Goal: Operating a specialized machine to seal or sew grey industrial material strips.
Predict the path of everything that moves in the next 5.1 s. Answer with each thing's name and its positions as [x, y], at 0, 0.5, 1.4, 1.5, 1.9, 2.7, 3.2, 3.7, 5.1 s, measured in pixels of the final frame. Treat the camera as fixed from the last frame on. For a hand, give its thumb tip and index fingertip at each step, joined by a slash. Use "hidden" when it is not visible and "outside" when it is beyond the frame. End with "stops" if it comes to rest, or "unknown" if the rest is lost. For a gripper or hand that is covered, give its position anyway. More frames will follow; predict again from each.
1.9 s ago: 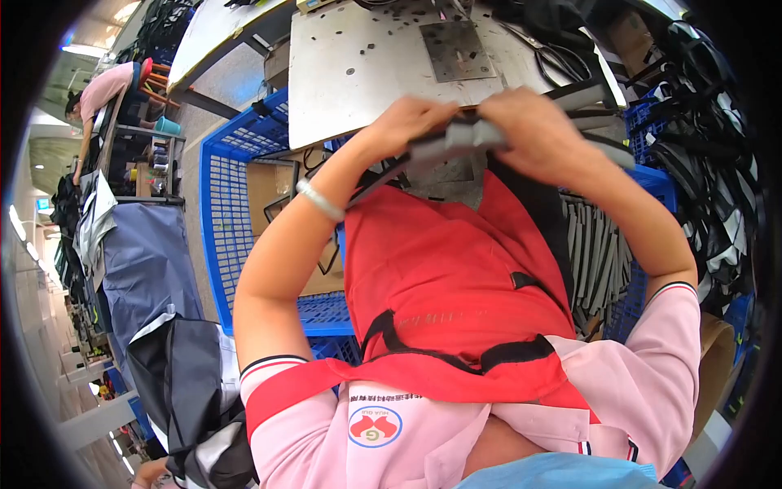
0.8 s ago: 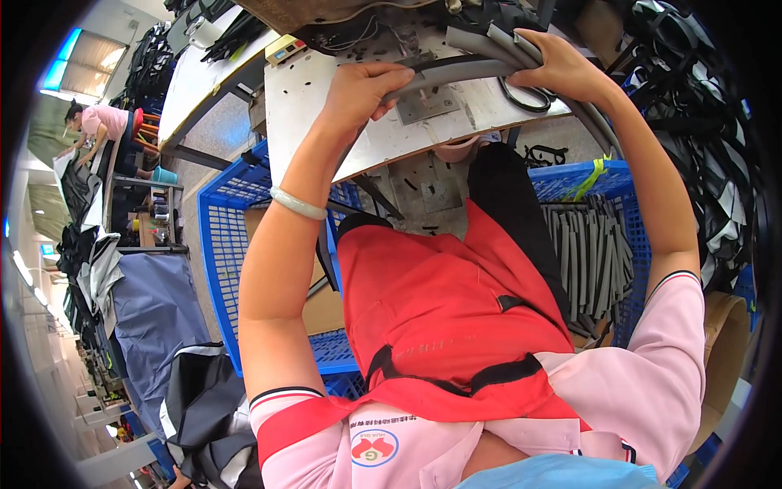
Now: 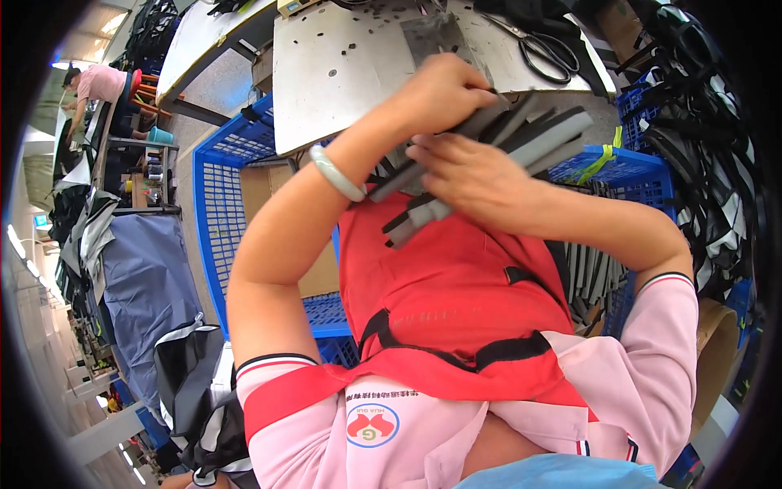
long grey and black strip: [422, 163] [430, 140] [434, 29] [435, 29] [427, 20] [332, 94] [337, 90] [397, 204] [448, 91]
bundle of short grey strips: [501, 165] [557, 90] [583, 36] [583, 35] [586, 41] [595, 188] hidden hidden hidden
left hand: [490, 97]/[483, 94] [426, 144]/[424, 135] [428, 25]/[428, 29] [430, 23]/[430, 27] [421, 15]/[424, 22] [333, 77]/[334, 81] [340, 90]/[337, 81] [571, 198]/[568, 190] [449, 85]/[445, 79]
right hand: [449, 186]/[438, 176] [548, 106]/[542, 61] [553, 37]/[551, 20] [554, 35]/[550, 17] [550, 30]/[547, 20] [596, 180]/[585, 173] [547, 243]/[566, 222] [505, 180]/[501, 155] [509, 92]/[510, 68]

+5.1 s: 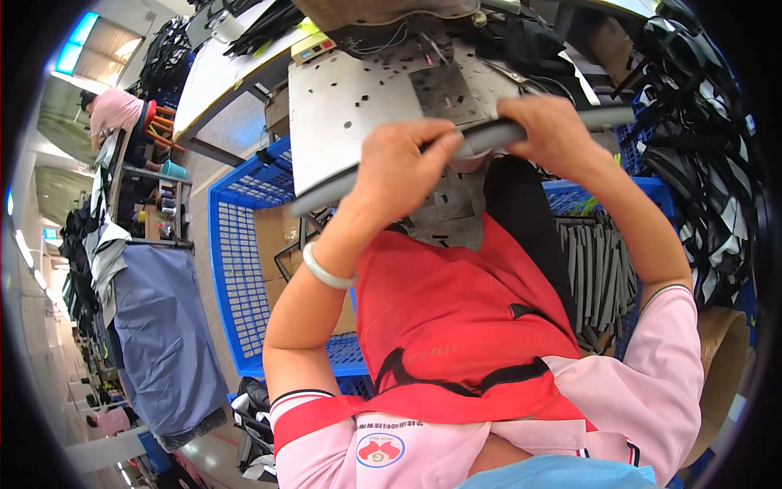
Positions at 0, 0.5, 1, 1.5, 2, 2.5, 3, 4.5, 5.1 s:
long grey and black strip: [452, 144] [443, 90] [430, 71] [464, 173] [430, 112] [437, 88] [431, 59] [454, 234] [448, 98]
bundle of short grey strips: hidden hidden hidden [487, 189] [554, 91] [550, 72] [546, 72] [542, 205] [556, 75]
left hand: [454, 141]/[450, 134] [440, 85]/[438, 88] [428, 64]/[429, 67] [485, 126]/[485, 130] [434, 111]/[430, 114] [438, 83]/[437, 86] [383, 71]/[386, 73] [450, 234]/[447, 242] [448, 91]/[447, 95]
right hand: [508, 140]/[507, 117] [491, 93]/[482, 65] [481, 70]/[469, 43] [439, 235]/[434, 226] [520, 107]/[513, 61] [515, 89]/[512, 44] [505, 80]/[502, 44] [524, 220]/[525, 193] [536, 97]/[539, 56]

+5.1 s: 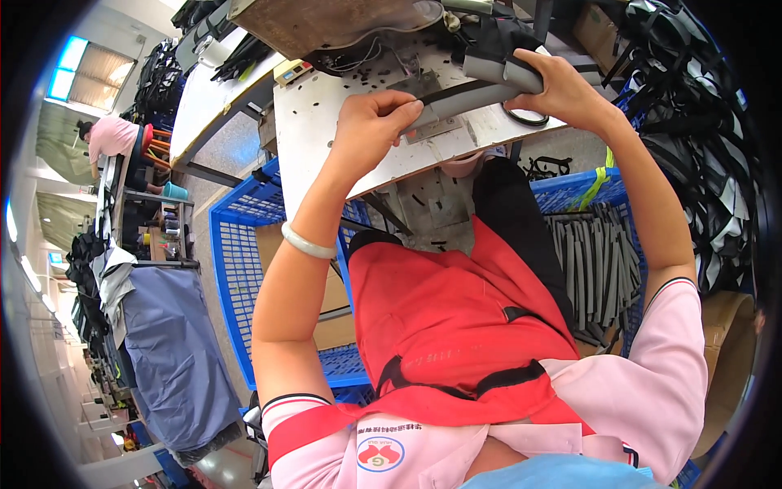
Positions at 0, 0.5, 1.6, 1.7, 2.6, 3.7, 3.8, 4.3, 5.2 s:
long grey and black strip: [423, 111] [416, 95] [304, 211] [300, 212] [312, 233] [320, 241] [325, 241] [327, 241] [483, 241]
bundle of short grey strips: [532, 76] [520, 66] [624, 216] [614, 222] hidden hidden hidden hidden hidden
left hand: [420, 105]/[421, 109] [410, 93]/[413, 97] [352, 133]/[352, 136] [348, 135]/[346, 137] [366, 141]/[368, 142] [369, 140]/[370, 143] [370, 142]/[372, 144] [371, 142]/[371, 143] [455, 241]/[455, 245]
right hand: [512, 101]/[513, 57] [498, 91]/[498, 48] [609, 218]/[610, 216] [604, 237]/[609, 231] [518, 208]/[516, 201] [521, 205]/[520, 199] [522, 206]/[520, 200] [521, 205]/[520, 200] [501, 243]/[485, 231]

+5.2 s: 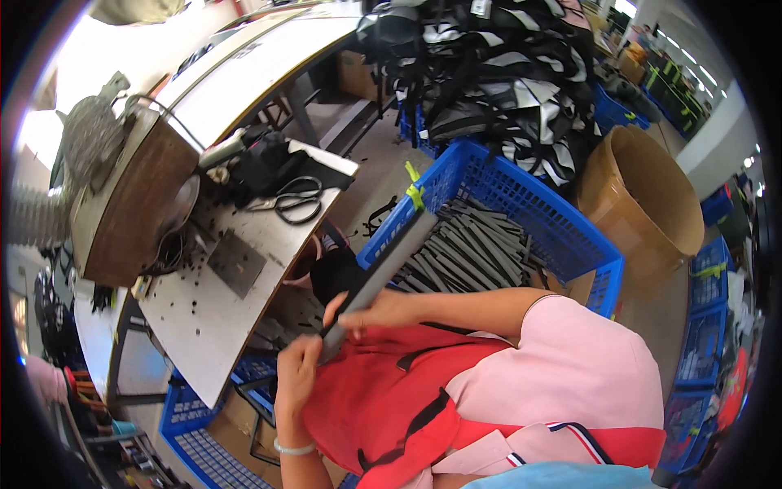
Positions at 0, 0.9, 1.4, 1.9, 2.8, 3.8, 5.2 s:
long grey and black strip: [336, 330] [316, 345] [229, 271] [223, 268] [265, 371] [222, 260] [276, 324]
bundle of short grey strips: hidden hidden hidden hidden [302, 267] [278, 184] [311, 240]
left hand: [320, 344]/[324, 347] [303, 346]/[308, 349] [220, 273]/[224, 275] [214, 268]/[218, 269] [250, 286]/[261, 290] [215, 259]/[220, 259] [272, 325]/[283, 337]
right hand: [343, 323]/[331, 323] [345, 300]/[332, 294] [259, 234]/[242, 219] [249, 231]/[234, 217] [296, 318]/[278, 311] [265, 210]/[244, 184] [314, 262]/[290, 249]

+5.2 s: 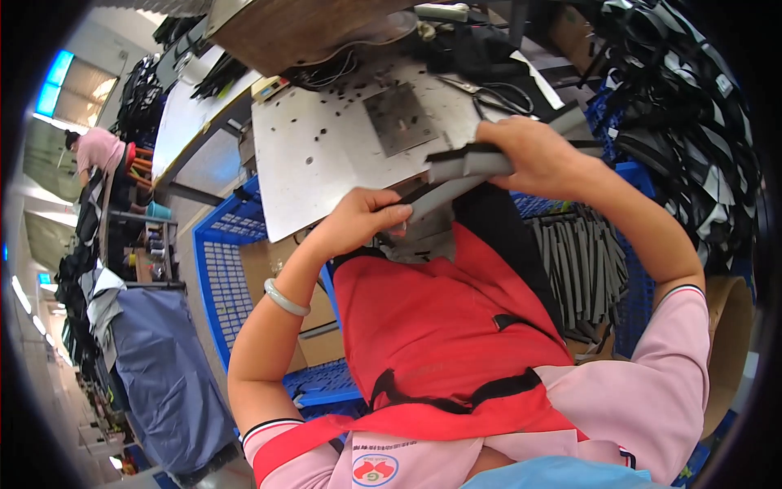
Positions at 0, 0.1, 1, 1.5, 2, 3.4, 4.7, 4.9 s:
long grey and black strip: [413, 205] [408, 196] [392, 110] [386, 106] [354, 205] [390, 114] [337, 146] [339, 186]
bundle of short grey strips: [507, 153] [506, 147] [505, 71] [505, 69] [488, 139] [502, 82] [558, 100] [566, 196]
left hand: [408, 204]/[407, 221] [403, 199]/[403, 215] [386, 108]/[385, 108] [383, 97]/[387, 101] [363, 132]/[361, 135] [384, 109]/[380, 111] [340, 130]/[340, 136] [340, 169]/[337, 173]
right hand: [493, 174]/[481, 145] [494, 170]/[481, 129] [487, 98]/[480, 45] [484, 89]/[479, 45] [490, 142]/[471, 120] [482, 103]/[477, 74] [535, 110]/[535, 88] [563, 174]/[555, 167]

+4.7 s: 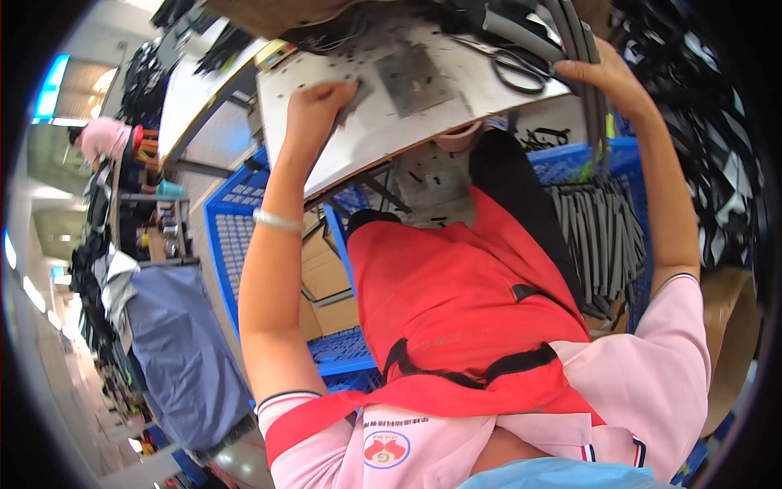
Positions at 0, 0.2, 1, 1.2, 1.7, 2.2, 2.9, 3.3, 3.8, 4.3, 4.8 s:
long grey and black strip: [348, 105] [352, 147] [333, 172] [369, 148] [464, 257] [491, 278] [410, 82] [402, 69] [387, 66] [325, 150] [389, 193]
bundle of short grey strips: [584, 61] [591, 162] hidden hidden hidden hidden hidden hidden hidden hidden hidden
short grey strip: hidden hidden hidden hidden hidden hidden hidden hidden hidden [523, 49] [507, 143]
left hand: [351, 88]/[352, 94] [352, 129]/[349, 134] [354, 125]/[350, 127] [365, 136]/[368, 141] [458, 253]/[459, 258] [504, 277]/[504, 271] [408, 78]/[407, 82] [395, 66]/[393, 71] [382, 57]/[386, 64] [334, 79]/[341, 92] [401, 135]/[415, 160]
right hand: [560, 69]/[558, 48] [589, 139]/[579, 132] [571, 208]/[577, 189] [524, 186]/[522, 169] [565, 208]/[550, 202] [506, 267]/[489, 237] [478, 67]/[467, 44] [463, 51]/[451, 34] [454, 50]/[440, 29] [476, 58]/[473, 36] [432, 188]/[422, 174]

